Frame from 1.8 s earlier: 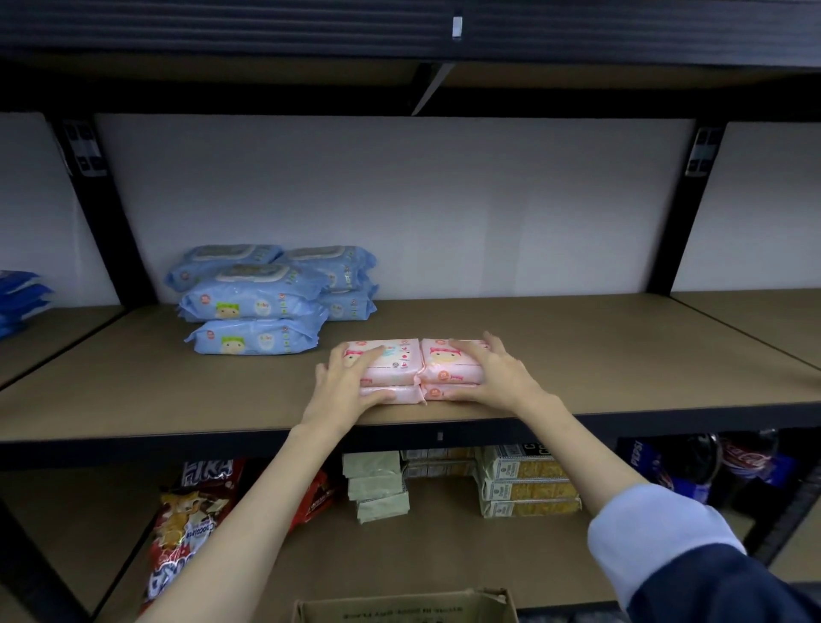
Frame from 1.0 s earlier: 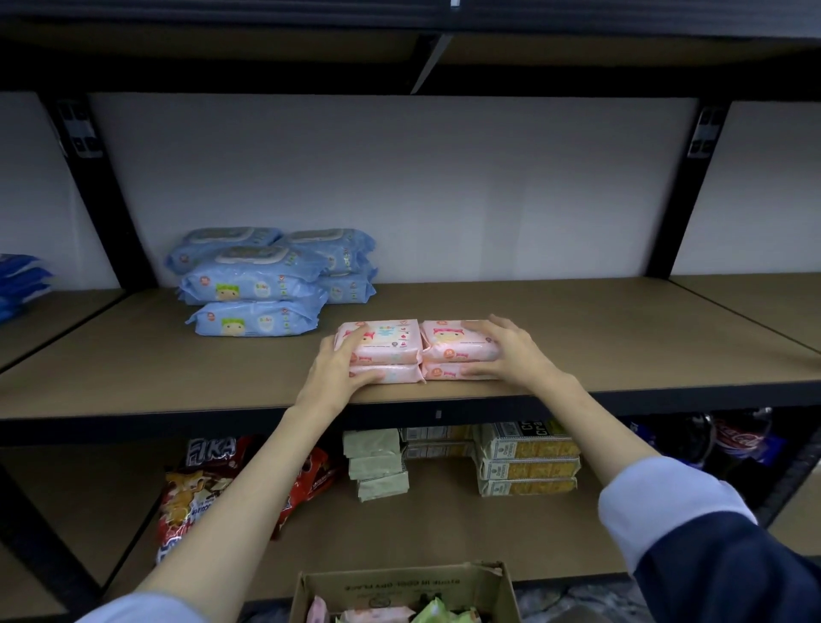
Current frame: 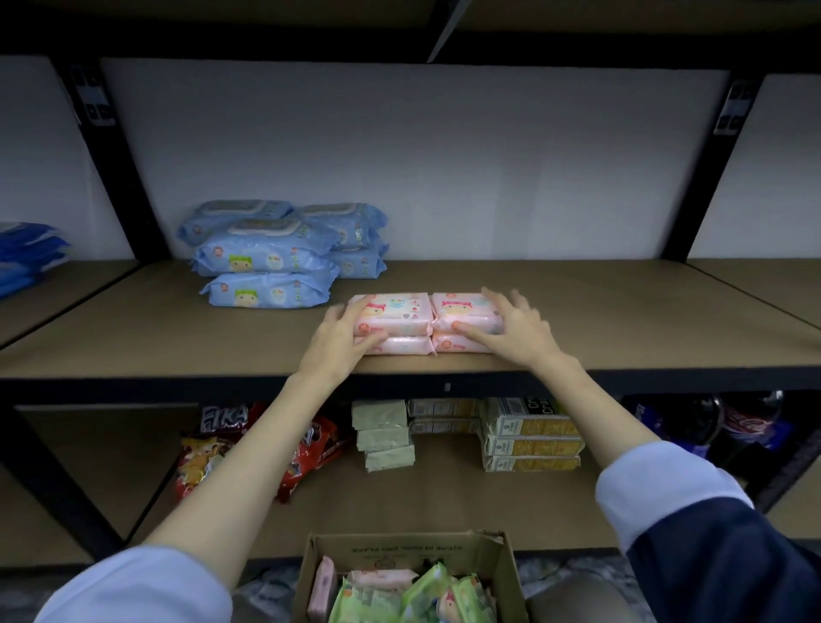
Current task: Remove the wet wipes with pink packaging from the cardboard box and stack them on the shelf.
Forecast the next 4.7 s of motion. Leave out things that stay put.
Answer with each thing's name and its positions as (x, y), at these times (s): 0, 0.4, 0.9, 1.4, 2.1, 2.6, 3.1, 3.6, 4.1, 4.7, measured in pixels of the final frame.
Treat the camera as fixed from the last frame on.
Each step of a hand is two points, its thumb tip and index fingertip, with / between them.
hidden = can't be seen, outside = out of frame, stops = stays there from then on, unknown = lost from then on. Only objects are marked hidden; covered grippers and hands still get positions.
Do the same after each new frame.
pink wet wipes pack: (322, 588) (322, 588) (322, 588) (329, 561) (349, 575) (347, 600) (348, 602) (346, 610) (362, 528) (395, 310)
pink wet wipes pack: (382, 579) (382, 579) (382, 579) (382, 579) (383, 578) (383, 596) (381, 592) (393, 599) (439, 512) (500, 311)
left hand: (384, 332)/(371, 295) (393, 440)/(394, 406) outside/(352, 618) (337, 603)/(326, 574) outside/(346, 581) outside/(336, 616) outside/(340, 612) outside/(345, 594) (379, 527)/(360, 471) (407, 324)/(391, 261)
right hand: (457, 325)/(483, 289) (446, 445)/(452, 412) outside/(468, 618) (414, 589)/(415, 579) (399, 599)/(407, 583) (395, 622)/outside outside/(389, 612) (388, 620)/(388, 595) (452, 539)/(451, 476) (500, 335)/(509, 296)

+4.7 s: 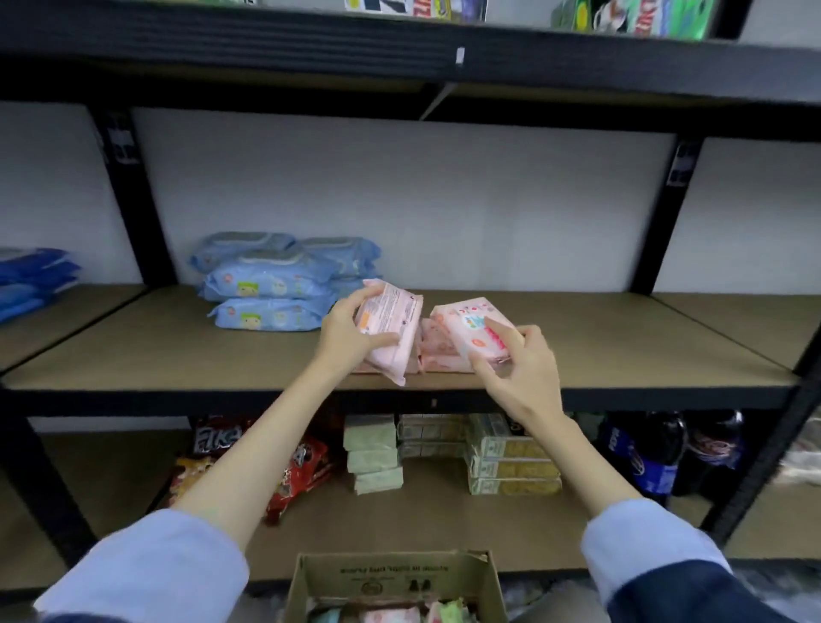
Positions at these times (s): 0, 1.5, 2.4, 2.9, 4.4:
pink wet wipes pack: (389, 329) (380, 306) (389, 316) stops
pink wet wipes pack: (477, 330) (461, 321) (461, 325) (458, 319) (453, 321)
left hand: (399, 342)/(386, 288) (357, 292)/(363, 277) (375, 319)/(390, 310) (380, 326)/(370, 289) (415, 343)/(399, 312)
right hand: (477, 351)/(486, 319) (461, 322)/(459, 313) (460, 308)/(465, 307) (447, 310)/(478, 286) (437, 349)/(443, 298)

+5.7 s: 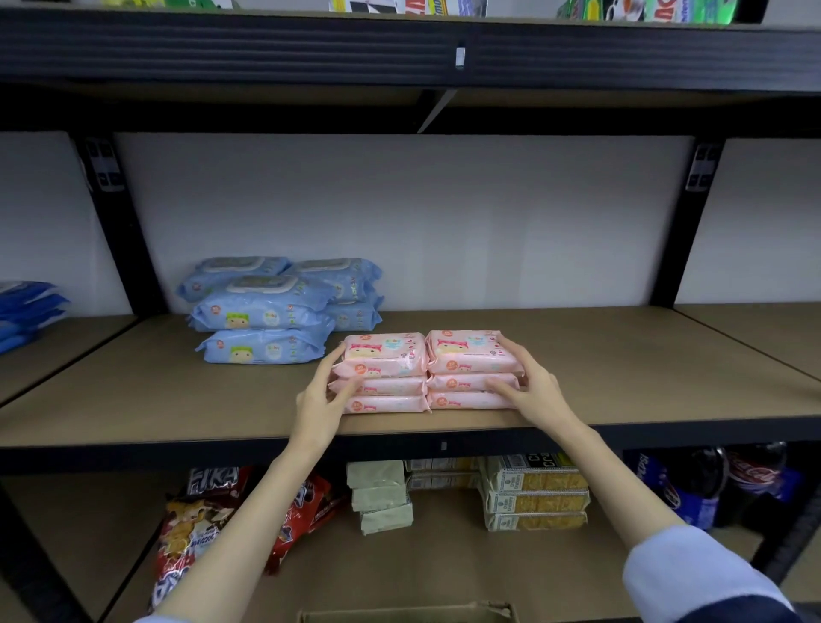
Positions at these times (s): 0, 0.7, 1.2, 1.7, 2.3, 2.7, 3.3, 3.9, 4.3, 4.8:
pink wet wipes pack: (385, 403) (385, 403) (384, 408) (389, 404) (409, 345) (416, 323) (408, 315) stops
pink wet wipes pack: (470, 399) (470, 399) (468, 402) (463, 399) (463, 345) (464, 322) (447, 316) stops
pink wet wipes pack: (384, 385) (384, 385) (381, 392) (388, 387) (407, 332) (417, 311) (408, 304) stops
pink wet wipes pack: (471, 382) (471, 382) (469, 386) (464, 384) (463, 329) (464, 308) (447, 303) stops
pink wet wipes pack: (382, 356) (382, 354) (381, 356) (385, 354) (404, 314) (413, 295) (405, 287) stops
pink wet wipes pack: (471, 352) (470, 352) (468, 352) (468, 351) (465, 310) (464, 292) (449, 286) (445, 285) (456, 287) (450, 285)
left hand: (358, 375)/(345, 341) (361, 372)/(356, 338) (361, 387)/(344, 347) (374, 400)/(374, 345) (394, 346)/(396, 303) (403, 319)/(406, 283) (389, 301)/(403, 273) (420, 299)/(413, 272) (440, 296)/(441, 271) (423, 306)/(408, 273)
right hand: (487, 378)/(494, 334) (480, 374)/(500, 335) (479, 393)/(508, 345) (458, 396)/(477, 340) (462, 347)/(471, 304) (464, 324)/(469, 287) (450, 316)/(453, 280) (434, 303)/(438, 271) (466, 320)/(480, 281) (442, 310)/(465, 273)

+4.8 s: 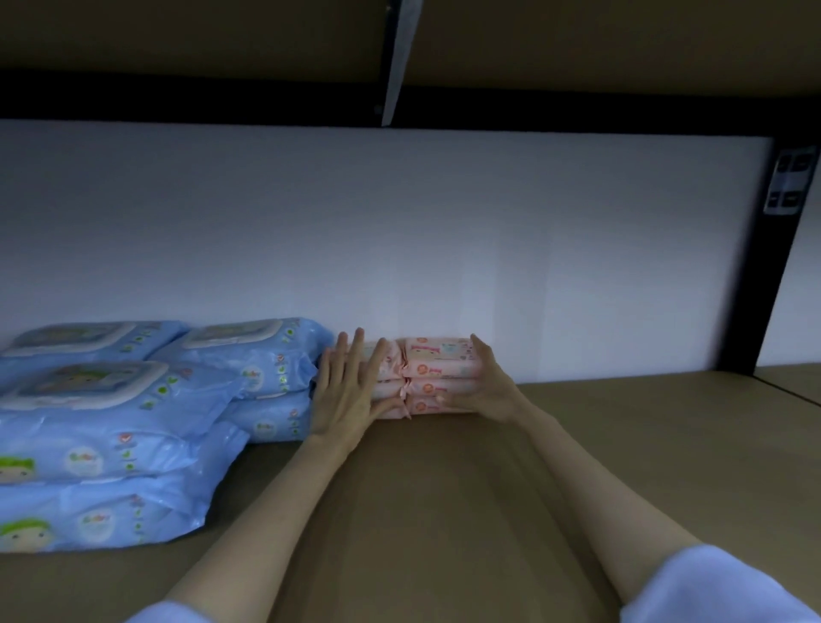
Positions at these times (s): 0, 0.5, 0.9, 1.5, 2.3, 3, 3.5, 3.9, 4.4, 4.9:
left hand: (400, 395)/(376, 340) (395, 384)/(376, 337) (386, 451)/(366, 383) outside outside outside outside outside outside outside
right hand: (431, 401)/(464, 336) (435, 385)/(479, 336) (436, 468)/(456, 400) outside outside outside outside outside outside outside

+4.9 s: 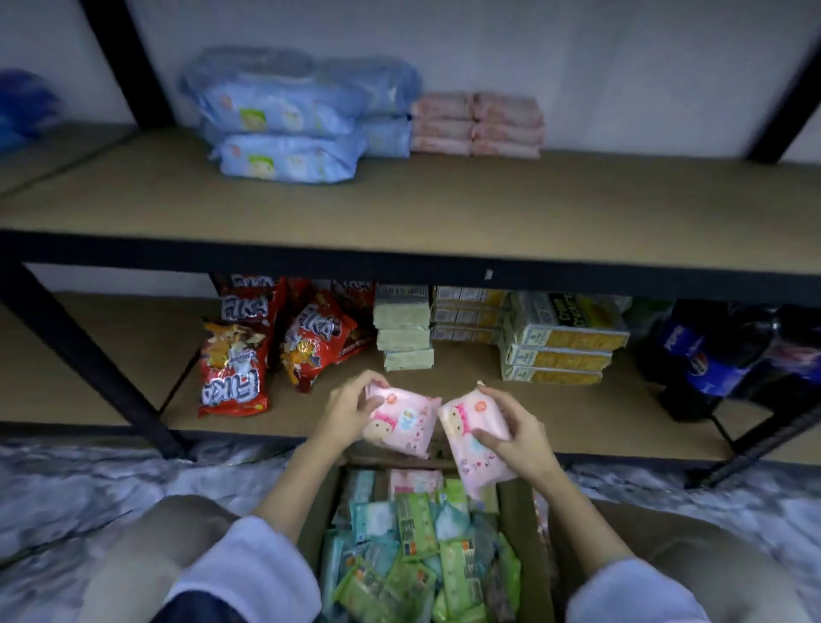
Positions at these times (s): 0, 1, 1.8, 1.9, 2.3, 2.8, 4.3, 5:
pink wet wipes pack: (402, 420) (415, 219) (419, 225) (419, 225) (426, 221) (410, 225) (408, 216) hidden
pink wet wipes pack: (476, 439) (541, 236) (514, 231) (511, 230) (504, 228) (498, 228) (516, 221) hidden
left hand: (379, 401)/(386, 389) (409, 210)/(383, 190) (421, 214)/(395, 195) (424, 216)/(397, 195) (454, 197)/(434, 172) (463, 218)/(443, 191) (411, 457)/(399, 424) (412, 537)/(405, 508)
right hand: (475, 435)/(477, 392) (532, 215)/(549, 193) (507, 233)/(509, 200) (499, 230)/(503, 198) (502, 204)/(508, 188) (480, 215)/(500, 183) (479, 436)/(487, 406) (496, 578)/(483, 530)

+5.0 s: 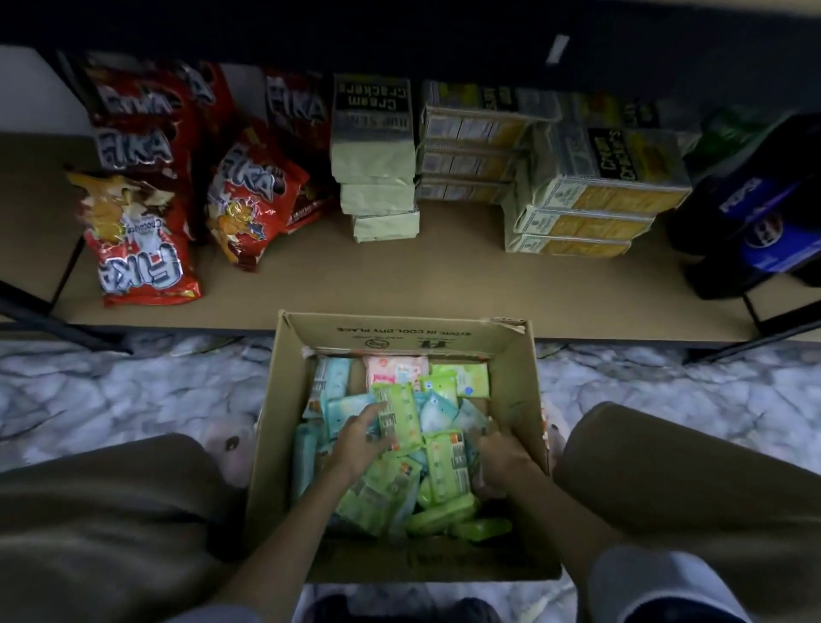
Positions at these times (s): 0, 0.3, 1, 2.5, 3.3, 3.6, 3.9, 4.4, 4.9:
pink wet wipes pack: (488, 478) (488, 478) (485, 478) (453, 471) (374, 387) (334, 379) stops
green wet wipes pack: (398, 416) (398, 412) (340, 430) hidden hidden hidden hidden hidden hidden
left hand: (395, 440)/(386, 407) (393, 442)/(387, 404) (324, 420)/(331, 403) (366, 452)/(356, 395) (374, 398)/(361, 359) (334, 396)/(322, 359) (337, 396)/(322, 358) (340, 397)/(325, 360) (338, 400)/(323, 365)
right hand: (487, 473)/(474, 423) (490, 439)/(489, 434) (462, 448)/(473, 435) (441, 483)/(442, 459) (413, 384)/(411, 377) (371, 372)/(378, 360) (405, 423)/(415, 394) (381, 380)/(395, 364) (383, 386)/(386, 365)

